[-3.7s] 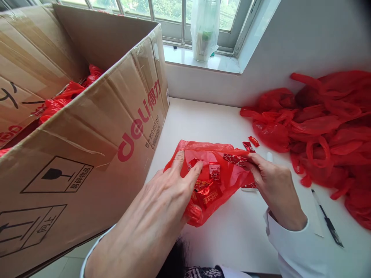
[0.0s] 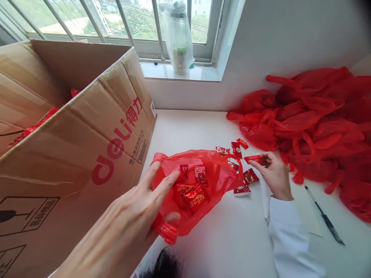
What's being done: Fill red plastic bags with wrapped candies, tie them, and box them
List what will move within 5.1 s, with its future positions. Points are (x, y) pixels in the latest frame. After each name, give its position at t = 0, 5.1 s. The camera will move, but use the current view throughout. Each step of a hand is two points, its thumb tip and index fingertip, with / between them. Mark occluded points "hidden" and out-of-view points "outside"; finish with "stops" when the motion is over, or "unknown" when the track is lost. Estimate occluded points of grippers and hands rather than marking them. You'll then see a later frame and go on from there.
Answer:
red plastic bag of candies: (194, 189) (183, 192)
left hand: (158, 214)/(173, 179) (141, 229)/(170, 192)
right hand: (250, 161)/(257, 159) (213, 186)/(200, 181)

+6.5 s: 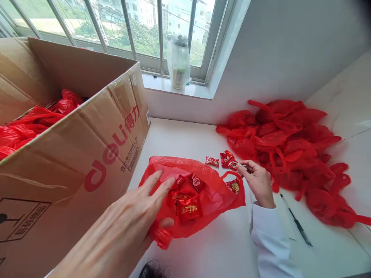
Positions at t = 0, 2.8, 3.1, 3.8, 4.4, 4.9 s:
red plastic bag of candies: (191, 197) (198, 194) (199, 198) (190, 184) (196, 178) (196, 179)
left hand: (158, 217)/(175, 197) (246, 211)/(231, 172) (208, 176)/(215, 188) (208, 181)/(200, 179) (194, 153)/(198, 162) (184, 169)/(185, 176)
right hand: (238, 165)/(239, 164) (218, 237)/(191, 232) (218, 172)/(204, 166) (211, 202)/(210, 206) (193, 160)/(181, 153) (205, 155)/(200, 159)

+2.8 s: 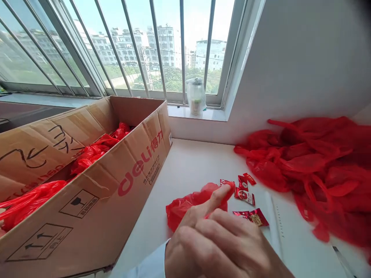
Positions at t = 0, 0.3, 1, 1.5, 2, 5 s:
red plastic bag of candies: (191, 208) (198, 215) (192, 204) (201, 201) (203, 201) hidden
left hand: (239, 238)/(231, 195) (203, 195)/(214, 209) (208, 200)/(201, 198) (199, 173)/(203, 182) (191, 186)/(192, 193) unknown
right hand: (200, 250)/(172, 232) (214, 193)/(205, 185) (205, 220)/(204, 225) (200, 179)/(191, 171) (213, 175)/(208, 179) outside

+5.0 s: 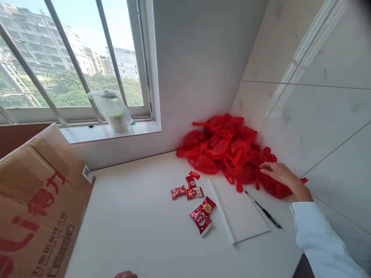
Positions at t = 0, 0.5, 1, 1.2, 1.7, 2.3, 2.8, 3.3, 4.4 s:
red plastic bag of candies: (276, 184) (277, 183) (246, 184) (176, 203) (149, 222) (153, 221) (160, 213) (153, 216) (148, 220)
right hand: (261, 167)/(258, 169) (276, 180)/(281, 178) (256, 178)/(256, 169) (186, 187)/(190, 183) (162, 200)/(159, 200) (162, 206)/(161, 209) (166, 202)/(165, 206) (175, 193)/(176, 197) (172, 199)/(169, 188)

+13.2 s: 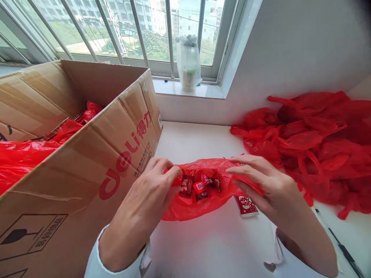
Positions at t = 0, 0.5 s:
left hand: (175, 183)/(180, 184) (151, 189)/(159, 191)
right hand: (239, 178)/(228, 173) (248, 176)/(241, 160)

